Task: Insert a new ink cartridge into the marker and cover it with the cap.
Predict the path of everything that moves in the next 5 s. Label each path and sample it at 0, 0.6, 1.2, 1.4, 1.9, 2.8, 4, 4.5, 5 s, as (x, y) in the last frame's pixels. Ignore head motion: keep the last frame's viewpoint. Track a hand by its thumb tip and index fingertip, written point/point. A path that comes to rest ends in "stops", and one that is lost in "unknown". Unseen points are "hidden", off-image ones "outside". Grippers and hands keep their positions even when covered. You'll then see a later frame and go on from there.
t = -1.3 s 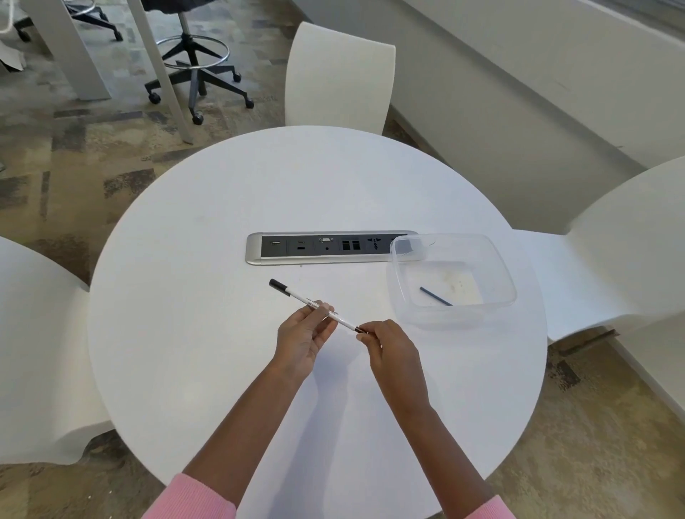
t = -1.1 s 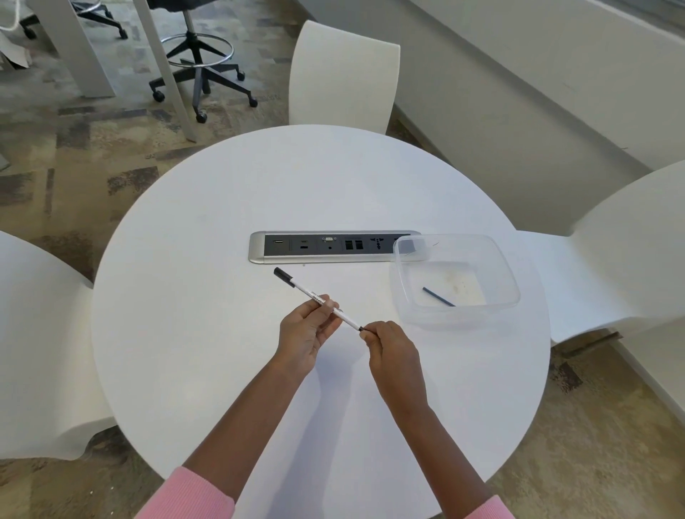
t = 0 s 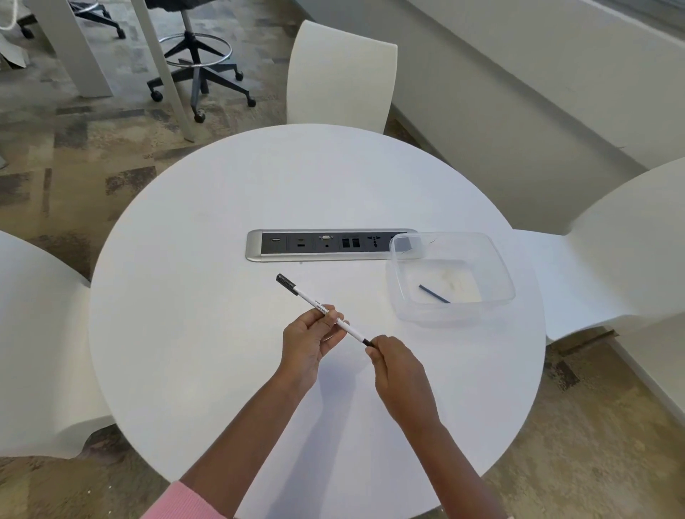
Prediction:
white marker with black cap: (325, 311) (330, 305) (329, 303) (328, 307) (323, 304) (324, 293) (318, 298) (315, 297) (322, 293)
left hand: (336, 314)/(338, 310) (343, 311)/(346, 309) (339, 305)/(343, 301) (339, 308)/(342, 307) (333, 305)/(338, 303) (334, 294)/(339, 292) (337, 304)/(342, 307) (333, 301)/(339, 302) (340, 298)/(347, 303)
right hand: (371, 344)/(370, 353) (373, 351)/(377, 364) (368, 339)/(369, 340) (370, 346)/(374, 350) (373, 328)/(375, 354) (362, 326)/(362, 341) (362, 317)/(358, 347) (355, 331)/(359, 327) (365, 330)/(370, 353)

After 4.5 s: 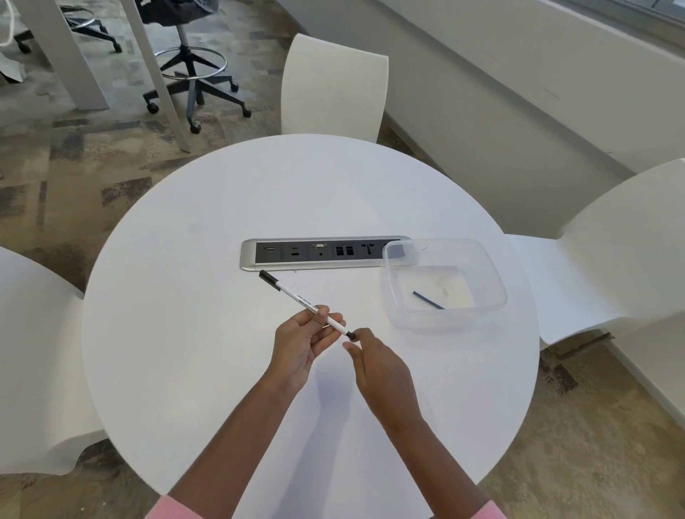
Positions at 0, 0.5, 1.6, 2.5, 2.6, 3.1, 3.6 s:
white marker with black cap: (308, 306) (315, 301) (306, 305) (311, 283) (308, 283) (324, 290) (333, 313)
left hand: (326, 309)/(332, 310) (332, 306)/(340, 311) (328, 311)/(337, 315) (330, 293)/(336, 296) (329, 293)/(334, 296) (343, 315)/(349, 314) (314, 328)/(300, 296)
right hand: (348, 339)/(352, 335) (357, 338)/(362, 360) (357, 342)/(353, 355) (354, 327)/(346, 329) (349, 329)/(348, 324) (341, 326)/(338, 338) (336, 343)/(340, 349)

